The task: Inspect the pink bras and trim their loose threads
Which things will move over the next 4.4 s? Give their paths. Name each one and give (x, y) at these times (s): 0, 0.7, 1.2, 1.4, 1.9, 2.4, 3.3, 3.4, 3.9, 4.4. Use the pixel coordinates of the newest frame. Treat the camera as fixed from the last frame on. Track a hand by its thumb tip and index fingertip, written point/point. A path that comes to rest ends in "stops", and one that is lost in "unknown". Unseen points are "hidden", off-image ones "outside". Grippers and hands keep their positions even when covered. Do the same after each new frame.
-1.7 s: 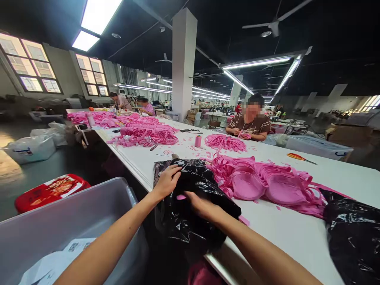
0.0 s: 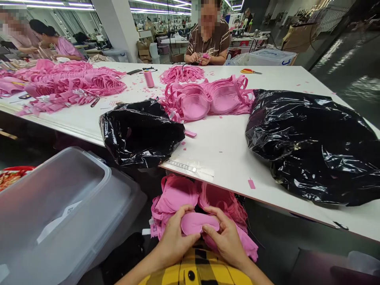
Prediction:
pink oval bra pad: (199, 223) (200, 226) (198, 229) (197, 223) (208, 222) (206, 207) (208, 224) (213, 223) (236, 220) (240, 229)
left hand: (199, 233)/(197, 215) (205, 234)/(200, 228) (202, 232)/(199, 226) (202, 224)/(208, 221) (201, 227)/(210, 216) (200, 213)/(208, 211) (213, 230)/(215, 218) (215, 224)/(218, 224) (236, 218)/(237, 220) (230, 231)/(235, 233)
right hand: (203, 224)/(204, 211) (202, 229)/(205, 232) (204, 227)/(200, 224) (207, 221)/(203, 216) (208, 217)/(205, 212) (211, 205)/(204, 202) (216, 227)/(206, 224) (217, 227)/(208, 222) (245, 224)/(235, 217) (253, 233)/(246, 234)

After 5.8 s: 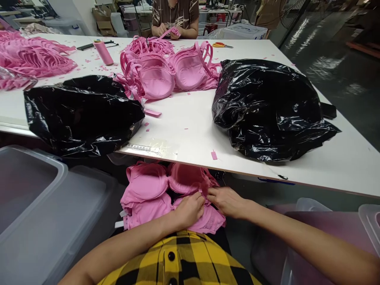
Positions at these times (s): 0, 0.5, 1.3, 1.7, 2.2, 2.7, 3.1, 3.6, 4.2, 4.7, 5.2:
left hand: (201, 205)/(202, 206) (195, 203)/(196, 202) (200, 212)/(200, 207) (199, 208)/(199, 208) (198, 207)/(200, 209) (199, 200)/(194, 209) (201, 201)/(197, 210) (200, 208)/(203, 210) stops
right hand: (211, 202)/(211, 204) (208, 205)/(205, 207) (204, 209)/(201, 211) (209, 203)/(202, 205) (212, 210)/(204, 209) (211, 210)/(201, 209) (213, 214)/(207, 222) (215, 210)/(208, 217) (208, 209)/(207, 212) (211, 219)/(205, 217) (208, 212)/(206, 208)

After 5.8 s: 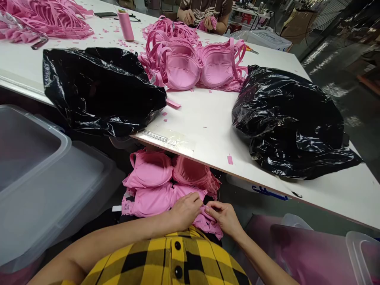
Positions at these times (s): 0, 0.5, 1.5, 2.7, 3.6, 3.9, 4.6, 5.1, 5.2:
left hand: (200, 208)/(200, 209) (201, 209)/(202, 213) (188, 220)/(188, 221) (204, 199)/(195, 200) (204, 192)/(196, 195) (205, 195)/(197, 197) (208, 198)/(205, 204) (205, 196)/(207, 194) (208, 199)/(207, 200)
right hand: (205, 209)/(207, 216) (198, 212)/(201, 219) (202, 218)/(208, 227) (214, 212)/(210, 212) (212, 208)/(204, 206) (209, 209)/(204, 210) (211, 209)/(210, 209) (210, 206)/(207, 210) (211, 205)/(208, 210)

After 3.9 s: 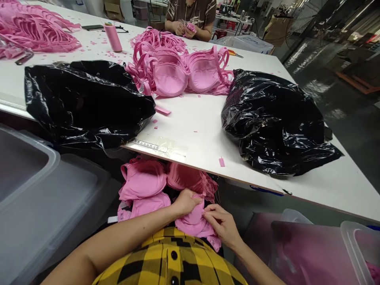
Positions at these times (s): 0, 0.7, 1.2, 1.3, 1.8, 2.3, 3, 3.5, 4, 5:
left hand: (201, 200)/(193, 203) (204, 202)/(202, 209) (201, 201)/(203, 199) (204, 204)/(204, 205) (202, 211)/(200, 210) (201, 211)/(202, 208) (201, 210)/(202, 208) (205, 209)/(208, 208) (208, 209)/(195, 207) (208, 209)/(206, 214)
right hand: (206, 214)/(201, 216) (208, 214)/(207, 214) (207, 210)/(204, 215) (207, 210)/(205, 214) (208, 209)/(208, 207) (206, 209)/(205, 213) (208, 210)/(206, 205) (204, 209)/(199, 210) (212, 212)/(207, 213) (205, 217)/(205, 219)

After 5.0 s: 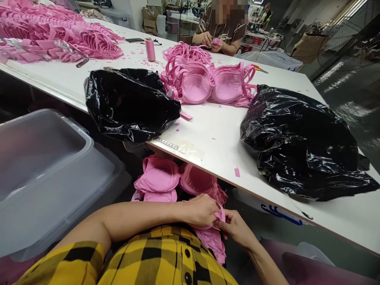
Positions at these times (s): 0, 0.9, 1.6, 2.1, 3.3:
pink bra: (190, 220) (189, 227) (189, 220) (191, 220) (178, 211)
left hand: (216, 216)/(213, 220) (222, 222)/(215, 224) (205, 217)/(202, 206) (205, 221)/(204, 220) (212, 235)/(210, 232)
right hand: (212, 222)/(212, 225) (210, 232)/(208, 225) (219, 229)/(209, 207) (214, 226)/(207, 208) (198, 222)/(192, 215)

